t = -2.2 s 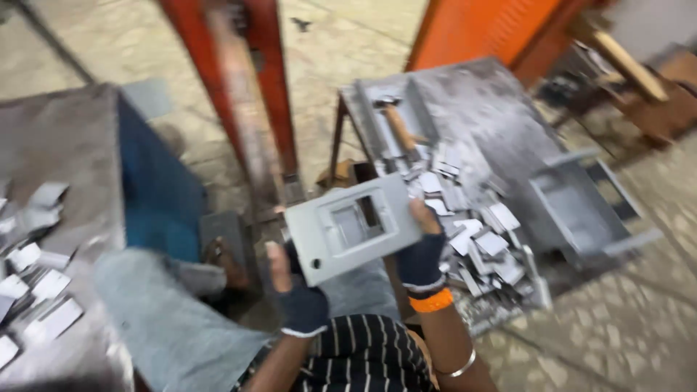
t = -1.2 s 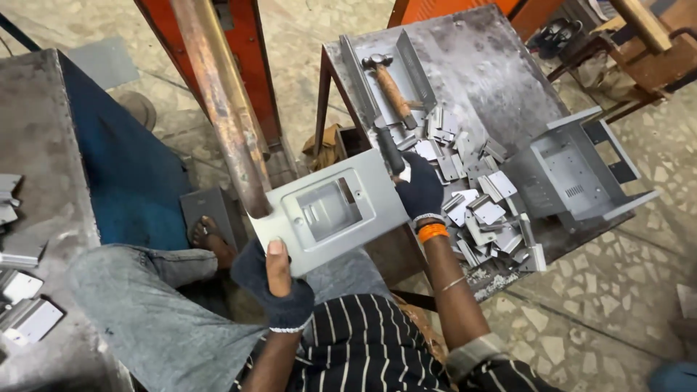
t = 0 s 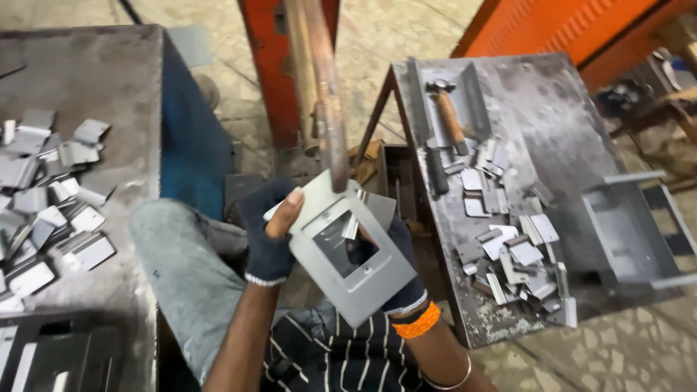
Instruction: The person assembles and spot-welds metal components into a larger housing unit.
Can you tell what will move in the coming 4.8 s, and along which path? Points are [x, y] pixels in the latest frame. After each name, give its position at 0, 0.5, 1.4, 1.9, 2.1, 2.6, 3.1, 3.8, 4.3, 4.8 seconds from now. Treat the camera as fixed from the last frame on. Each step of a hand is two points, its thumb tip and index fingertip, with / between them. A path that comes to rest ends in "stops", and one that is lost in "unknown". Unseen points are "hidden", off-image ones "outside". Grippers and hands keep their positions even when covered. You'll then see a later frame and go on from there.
grey sheet-metal housing: [343, 248] [350, 195] [351, 208] [362, 207] [359, 209] [366, 207] [366, 208] [361, 180] [324, 162] [323, 160]
small bent metal bracket: [368, 215] [350, 202] [338, 203] [346, 202] [345, 203] [349, 207] [348, 211] [352, 188] [316, 171] hidden
left hand: [295, 190]/[296, 202] [316, 130]/[314, 146] [305, 170]/[306, 159] [306, 154]/[310, 165] [309, 167]/[314, 164] [318, 153]/[317, 165] [317, 151]/[320, 162] [295, 149]/[300, 161] [299, 181]/[263, 141] [328, 213]/[320, 191]
right hand: [361, 224]/[347, 207] [352, 196]/[334, 187] [337, 219]/[331, 214] [343, 216]/[339, 203] [344, 216]/[339, 204] [349, 216]/[346, 208] [360, 217]/[356, 212] [418, 179]/[388, 174] [369, 152]/[353, 149] [351, 169]/[345, 152]

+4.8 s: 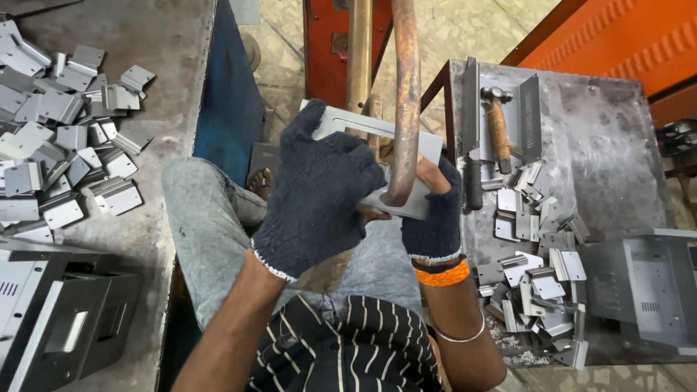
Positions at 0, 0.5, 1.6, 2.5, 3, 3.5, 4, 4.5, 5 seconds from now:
grey sheet-metal housing: [376, 161] [375, 171] [393, 183] [316, 281] outside outside outside outside hidden
small bent metal bracket: hidden hidden hidden [302, 301] outside outside [9, 338] [11, 348] hidden
left hand: [372, 221]/[369, 197] [376, 224]/[374, 204] [390, 221]/[378, 182] [197, 255]/[236, 270] outside outside outside outside [212, 231]/[201, 230]
right hand: [402, 175]/[400, 155] [426, 173]/[404, 163] [446, 169]/[429, 161] [368, 280]/[370, 269] outside [22, 293]/outside [57, 286]/outside [67, 285]/outside [251, 223]/[255, 192]

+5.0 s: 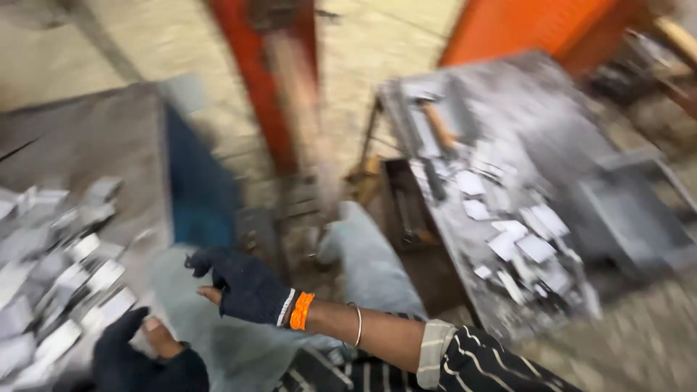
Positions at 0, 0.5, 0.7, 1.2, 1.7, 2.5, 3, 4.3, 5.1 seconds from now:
grey sheet-metal housing: [637, 212] [637, 212] [637, 212] [610, 202] [642, 170] [423, 267] [349, 256] [337, 238] [287, 279]
small bent metal bracket: hidden hidden hidden hidden hidden hidden hidden [453, 191] [309, 257]
left hand: [167, 313]/[158, 316] [448, 256]/[446, 250] [519, 234]/[510, 231] [545, 215]/[540, 197] [512, 142]/[503, 134] [351, 290]/[375, 305] [256, 310]/[282, 328] [274, 250]/[291, 266] [238, 228]/[250, 236]
right hand: [200, 291]/[196, 263] [492, 219]/[495, 213] [552, 199]/[571, 192] [523, 172]/[545, 187] [580, 147]/[579, 159] [446, 209]/[433, 229] [394, 203]/[381, 211] [456, 191]/[460, 190] [332, 248]/[309, 240]

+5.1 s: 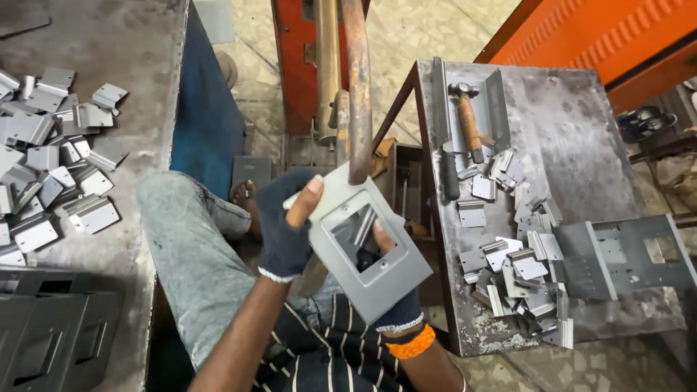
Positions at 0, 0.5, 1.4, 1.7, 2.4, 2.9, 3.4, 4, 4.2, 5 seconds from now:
grey sheet-metal housing: [362, 242] [373, 193] [383, 215] [382, 215] [385, 215] [380, 212] [384, 222] [389, 179] [367, 163] [354, 152]
small bent metal bracket: [359, 226] [367, 202] [366, 209] [366, 208] [369, 209] [364, 209] [367, 220] [384, 185] [351, 170] hidden
left hand: [317, 176]/[319, 187] [344, 115]/[338, 138] [353, 155]/[340, 167] [347, 150]/[347, 162] [343, 156]/[343, 159] [341, 143]/[342, 158] [337, 149]/[333, 171] [323, 129]/[324, 156] [289, 133]/[300, 156] [347, 203]/[348, 183]
right hand: [386, 225]/[363, 210] [384, 200]/[371, 203] [363, 223]/[358, 203] [363, 222]/[358, 204] [365, 223]/[355, 209] [358, 214]/[349, 204] [367, 209]/[357, 206] [457, 184]/[426, 173] [427, 168]/[404, 158] [402, 149]/[380, 145]

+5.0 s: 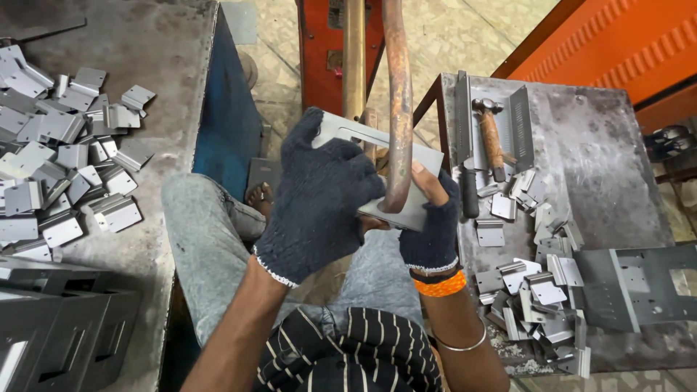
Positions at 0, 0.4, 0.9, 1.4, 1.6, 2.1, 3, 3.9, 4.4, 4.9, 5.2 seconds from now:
grey sheet-metal housing: [376, 169] [374, 171] [372, 182] [374, 180] [379, 178] [382, 185] [439, 260] [228, 199] [203, 194] [191, 185] [185, 185]
small bent metal bracket: hidden hidden hidden [371, 191] [375, 189] [397, 214] [436, 261] [276, 264] [243, 273] [232, 260] [229, 263]
left hand: [366, 222]/[369, 203] [364, 221]/[365, 207] [382, 226]/[367, 201] [369, 228]/[355, 191] [371, 228]/[356, 194] [375, 226]/[361, 197] [356, 268]/[358, 228] [203, 248]/[209, 232] [167, 247]/[104, 184] [163, 263]/[108, 194] [163, 265]/[102, 199]
right hand: [425, 168]/[401, 161] [421, 169]/[393, 164] [413, 184]/[400, 186] [426, 172]/[404, 168] [429, 174]/[408, 168] [429, 178]/[413, 171] [505, 243]/[486, 229] [337, 263]/[312, 215] [306, 212]/[292, 194] [274, 200]/[252, 178] [271, 204]/[252, 178]

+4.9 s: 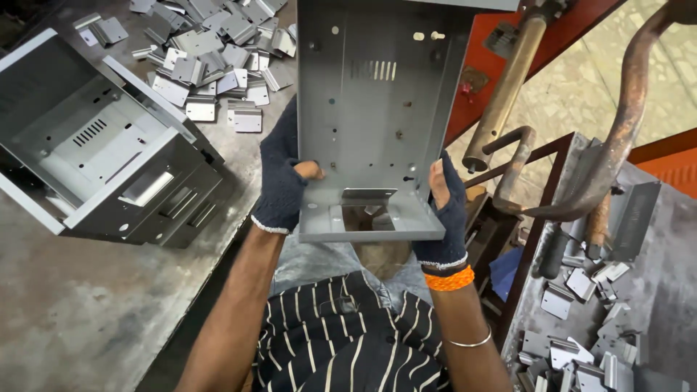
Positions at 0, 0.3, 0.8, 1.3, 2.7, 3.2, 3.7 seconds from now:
grey sheet-metal housing: [376, 120] [369, 118] [367, 129] [369, 131] [361, 123] [329, 109] [106, 82]
small bent metal bracket: [368, 196] [362, 197] [346, 205] [348, 201] [344, 205] [325, 197] [118, 159]
left hand: [316, 170]/[309, 97] [311, 172]/[299, 99] [295, 173]/[287, 94] [295, 172]/[291, 99] [294, 164]/[283, 93] [274, 162]/[253, 92] [23, 104]/[70, 85]
right hand: [440, 164]/[420, 140] [435, 165]/[418, 140] [357, 204]/[416, 115] [361, 192]/[411, 124] [317, 258]/[342, 204] [324, 252]/[342, 190] [100, 131]/[147, 119]

